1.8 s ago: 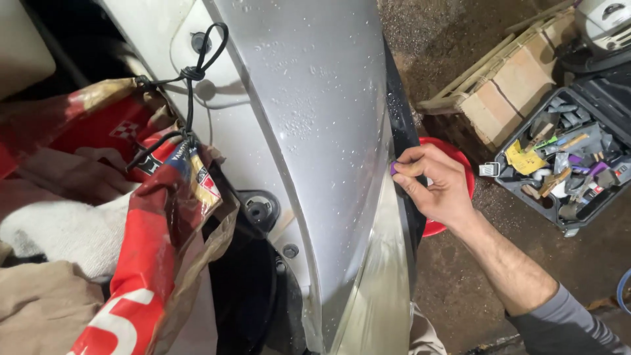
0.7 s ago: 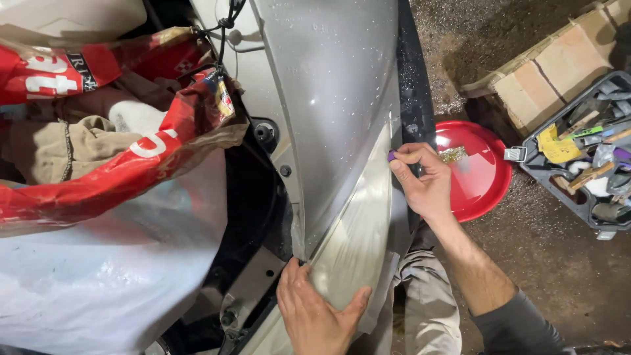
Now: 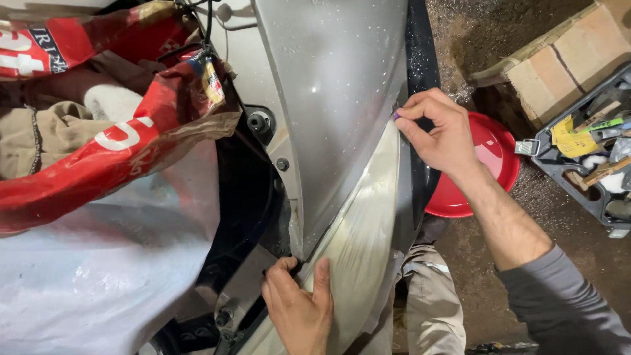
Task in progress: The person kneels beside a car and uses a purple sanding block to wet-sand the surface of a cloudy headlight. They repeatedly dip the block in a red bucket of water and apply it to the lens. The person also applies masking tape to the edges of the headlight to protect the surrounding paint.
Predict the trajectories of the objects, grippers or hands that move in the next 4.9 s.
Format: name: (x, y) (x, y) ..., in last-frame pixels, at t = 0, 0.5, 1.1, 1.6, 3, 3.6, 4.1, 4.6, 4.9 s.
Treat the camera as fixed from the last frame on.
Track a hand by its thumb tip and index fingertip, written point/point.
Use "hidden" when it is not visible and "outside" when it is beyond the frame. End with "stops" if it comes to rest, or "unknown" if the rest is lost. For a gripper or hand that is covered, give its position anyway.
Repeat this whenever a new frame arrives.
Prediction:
small purple sanding block: (396, 115) (384, 129) (385, 126) (390, 122) (376, 139) (386, 141) (392, 132) (391, 112) (388, 120)
left hand: (325, 265)/(292, 263) (305, 253)/(289, 260) (308, 252)/(295, 275) (304, 253)/(293, 280) (303, 251)/(290, 267) (305, 255)/(293, 274) (305, 255)/(294, 279) stops
right hand: (398, 120)/(403, 119) (385, 134)/(390, 132) (386, 132)/(390, 130) (391, 129)/(399, 132) (375, 143)/(387, 148) (386, 147)/(393, 153) (392, 129)/(397, 134) (391, 122)/(398, 127) (388, 125)/(395, 128)

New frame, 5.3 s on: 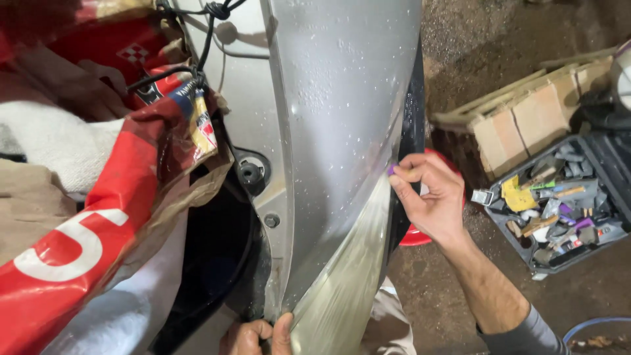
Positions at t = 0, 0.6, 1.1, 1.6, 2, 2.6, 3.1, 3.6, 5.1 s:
small purple sanding block: (392, 170) (394, 168) (392, 165) (382, 192) (373, 191) (348, 263) (386, 201) (381, 248) (346, 260)
left hand: (286, 316)/(266, 344) (287, 314)/(268, 343) (289, 314)/(272, 343) (284, 318)/(266, 346) (284, 319)/(266, 344) (284, 323)/(268, 342) (282, 325)/(266, 341) (282, 323)/(264, 338) outside/(259, 349)
right hand: (391, 174)/(398, 180) (392, 170)/(399, 177) (393, 183)/(399, 188) (383, 197)/(387, 201) (373, 212)/(381, 222) (351, 267)/(364, 272) (383, 222)/(389, 229) (380, 248)/(385, 258) (333, 286)/(344, 291)

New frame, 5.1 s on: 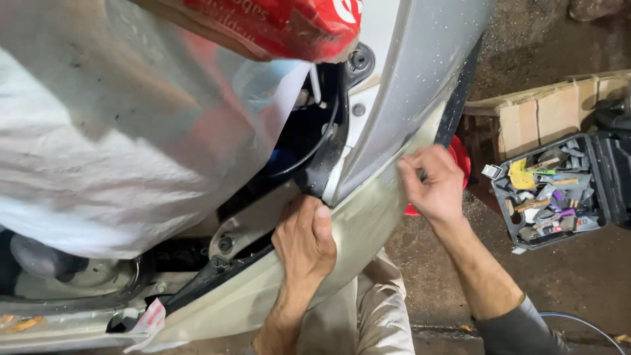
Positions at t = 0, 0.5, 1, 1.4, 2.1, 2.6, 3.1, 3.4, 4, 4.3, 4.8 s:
small purple sanding block: (402, 158) (343, 248) (396, 205) (423, 174) (426, 154) (410, 149) (329, 226) (380, 192) (314, 283) (405, 210) (420, 199)
left hand: (323, 208)/(322, 211) (324, 209)/(320, 213) (326, 209)/(319, 213) (331, 208)/(322, 214) (333, 206)/(323, 215) (319, 205)/(318, 215) (308, 206)/(318, 216) (310, 211)/(319, 220) (317, 216)/(323, 221) (325, 216)/(323, 228) (331, 211)/(321, 228)
right hand: (387, 177)/(394, 184) (352, 241)/(357, 245) (396, 209)/(401, 215) (416, 179)/(420, 188) (429, 147)/(429, 156) (403, 160)/(410, 171) (326, 231)/(335, 239) (365, 204)/(374, 213) (322, 285)/(331, 288) (399, 220)/(403, 228) (417, 206)/(419, 216)

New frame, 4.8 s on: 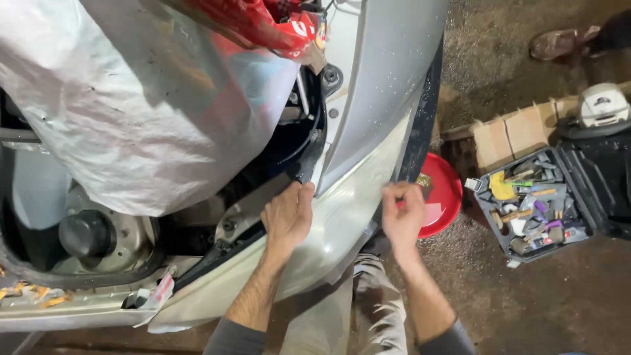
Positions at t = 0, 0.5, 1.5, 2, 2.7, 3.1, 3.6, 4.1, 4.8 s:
small purple sanding block: (387, 185) (396, 139) (412, 118) (409, 125) (428, 138) (455, 237) (430, 240) (428, 244) (400, 226)
left hand: (309, 185)/(305, 207) (309, 187)/(302, 205) (311, 195)/(304, 203) (321, 190)/(307, 196) (322, 190)/(309, 195) (322, 196)/(309, 200) (321, 190)/(300, 199) (316, 193)/(299, 196) (318, 191)/(299, 178)
right hand: (385, 192)/(388, 200) (395, 141)/(397, 147) (412, 125)/(415, 125) (408, 131)/(414, 122) (429, 144)/(430, 131) (457, 242)/(454, 228) (430, 243)/(428, 232) (439, 241)/(442, 230) (398, 230)/(407, 222)

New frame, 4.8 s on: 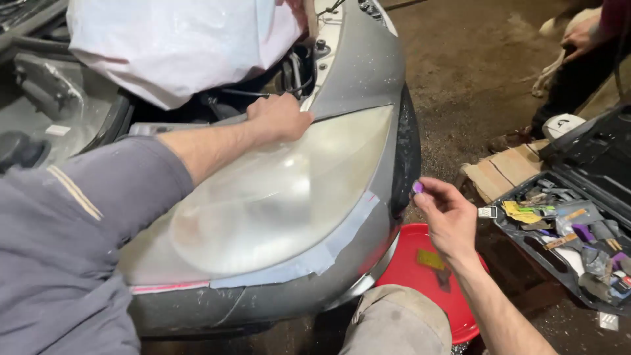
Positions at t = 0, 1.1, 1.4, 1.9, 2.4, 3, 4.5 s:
small purple sanding block: (417, 187) (397, 105) (398, 101) (397, 107) (398, 108) (398, 112) (390, 131)
left hand: (311, 111)/(290, 118) (307, 113)/(285, 130) (307, 114)/(284, 132) (307, 111)/(283, 129) (307, 113)/(282, 128) (307, 111)/(283, 126) (310, 110)/(289, 126)
right hand: (417, 195)/(425, 180) (396, 109)/(400, 101) (397, 106)/(400, 97) (397, 111)/(400, 107) (397, 114)/(400, 111) (397, 116)/(399, 116) (389, 139)/(393, 140)

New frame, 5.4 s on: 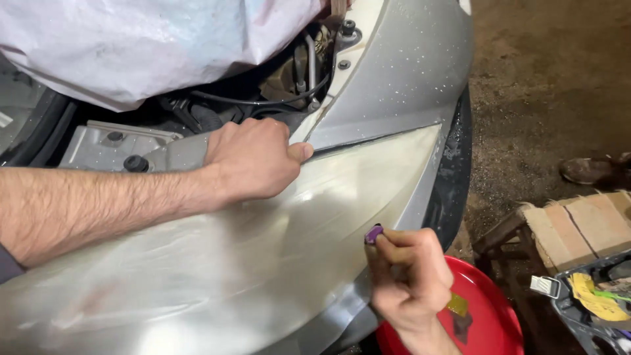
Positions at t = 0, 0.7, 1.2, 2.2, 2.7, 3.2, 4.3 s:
small purple sanding block: (374, 235) (424, 177) (403, 209) (427, 177) (414, 207) (419, 184) (386, 244)
left hand: (303, 144)/(279, 164) (305, 145)/(277, 163) (309, 141)/(274, 160) (308, 141)/(269, 163) (309, 139)/(271, 164) (307, 141)/(272, 164) (315, 138)/(279, 160)
right hand: (375, 235)/(372, 248) (424, 179)/(426, 185) (403, 215)/(403, 228) (424, 185)/(428, 191) (410, 209)/(413, 215) (415, 190)/(420, 190) (379, 248)/(385, 253)

